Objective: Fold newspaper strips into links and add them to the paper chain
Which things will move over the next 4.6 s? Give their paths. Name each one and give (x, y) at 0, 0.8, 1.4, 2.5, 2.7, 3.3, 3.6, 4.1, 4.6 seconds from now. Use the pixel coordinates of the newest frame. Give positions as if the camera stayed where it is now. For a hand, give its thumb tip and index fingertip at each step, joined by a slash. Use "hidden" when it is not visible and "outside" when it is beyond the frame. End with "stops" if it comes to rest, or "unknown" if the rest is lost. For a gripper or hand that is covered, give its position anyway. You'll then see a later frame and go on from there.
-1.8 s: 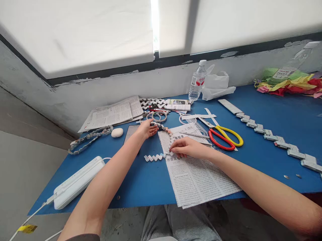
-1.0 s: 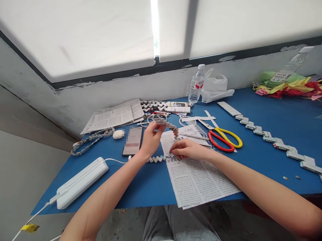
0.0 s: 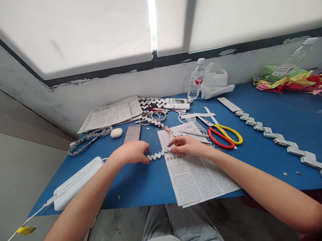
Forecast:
zigzag paper chain with pinkish end: (157, 123) (157, 123) (157, 123) (151, 130) (147, 129) stops
short zigzag newspaper chain: (157, 155) (171, 141) (170, 138) (155, 142) (142, 143) (159, 151) (161, 147) (167, 140) (170, 142)
printed newspaper sheet: (194, 170) (194, 170) (194, 170) (193, 178) (193, 178) (191, 175) stops
small folded newspaper link: hidden hidden hidden hidden (176, 147) (170, 136) (178, 135) stops
left hand: (149, 162)/(149, 156) (172, 136)/(170, 141) (170, 136)/(170, 142) (151, 120)/(150, 126) (147, 118)/(145, 123) (170, 138)/(171, 135) (168, 137)/(169, 133) (171, 141)/(171, 137) (175, 145)/(173, 142)
right hand: (170, 151)/(167, 149) (175, 140)/(171, 139) (172, 141)/(174, 142) (170, 142)/(169, 142) (169, 147)/(164, 145) (170, 141)/(166, 144) (175, 141)/(171, 132) (175, 139)/(174, 134) (172, 141)/(172, 140)

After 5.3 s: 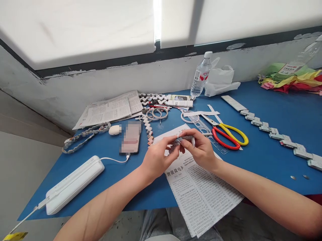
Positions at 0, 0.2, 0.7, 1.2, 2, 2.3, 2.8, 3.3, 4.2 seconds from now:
short zigzag newspaper chain: (174, 144) (176, 144) (173, 158) stops
small folded newspaper link: (187, 139) (188, 139) (182, 140) (187, 142) (179, 140) (176, 137) (177, 137) (174, 137) (177, 138)
left hand: (179, 148)/(179, 137) (177, 148)/(182, 141) (177, 142)/(174, 143) (176, 141)/(173, 141) (177, 144)/(176, 140) (175, 142)/(173, 137) (176, 143)/(173, 136) (176, 143)/(172, 136) (174, 141)/(176, 135)
right hand: (182, 140)/(181, 138) (183, 142)/(182, 140) (181, 141)/(177, 140) (178, 141)/(179, 141) (177, 140)/(177, 146) (178, 139)/(178, 142) (179, 138)/(180, 142) (178, 138)/(176, 137) (181, 140)/(180, 140)

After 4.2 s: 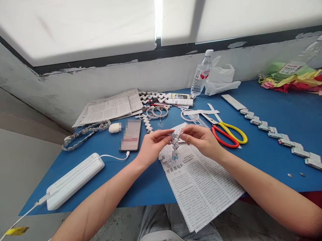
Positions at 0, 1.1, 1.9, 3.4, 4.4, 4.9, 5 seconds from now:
short zigzag newspaper chain: (173, 155) (174, 158) (173, 158) (167, 158) stops
left hand: (174, 138)/(175, 133) (174, 137)/(175, 133) (175, 141)/(177, 136) (174, 137)/(173, 137) stops
right hand: (180, 137)/(180, 138) (178, 137)/(176, 137) (177, 138)/(176, 139) (175, 139)/(173, 131) (175, 138)/(178, 140) stops

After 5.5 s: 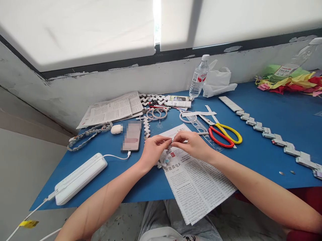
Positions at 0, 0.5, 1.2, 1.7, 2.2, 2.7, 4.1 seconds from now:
left hand: (173, 141)/(173, 142) (171, 137)/(168, 139) (172, 138)/(170, 141) (170, 135)/(168, 138) (174, 138)/(170, 139) (173, 140)/(171, 134) (167, 140)/(169, 141)
right hand: (171, 143)/(174, 146) (172, 139)/(171, 141) (172, 142)/(172, 146) (171, 139)/(170, 138) (172, 138)/(173, 141) (173, 137)/(174, 137) (175, 139)/(175, 141)

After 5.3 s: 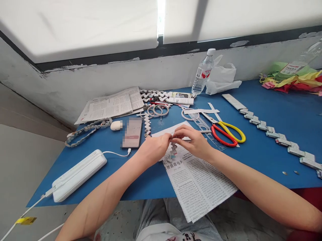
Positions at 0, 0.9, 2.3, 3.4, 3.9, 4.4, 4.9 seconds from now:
short zigzag newspaper chain: (170, 154) (168, 157) (173, 142) (174, 145) (174, 144) stops
small folded newspaper link: (171, 139) (174, 136) (176, 140) stops
left hand: (168, 141)/(167, 140) (175, 139)/(175, 141) (175, 144)/(172, 152) (175, 143)/(172, 151) (175, 146)/(172, 153) (173, 143)/(174, 147) (174, 141)/(172, 149)
right hand: (172, 141)/(172, 140) (176, 135)/(177, 137) (176, 144)/(179, 145) (176, 138)/(179, 141) (176, 138)/(178, 140) (178, 138)/(178, 140) (179, 141)/(178, 144)

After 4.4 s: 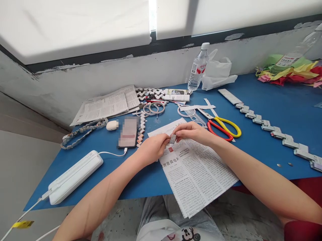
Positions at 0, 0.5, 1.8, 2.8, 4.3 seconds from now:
short zigzag newspaper chain: (168, 142) (167, 142) (156, 151) (155, 147) (163, 153)
small folded newspaper link: (173, 139) (172, 139) (168, 138) (170, 137) (164, 131)
left hand: (169, 141)/(170, 145) (169, 139)/(167, 147) (167, 135)/(168, 144) (169, 131)/(169, 141) (171, 132)/(170, 133)

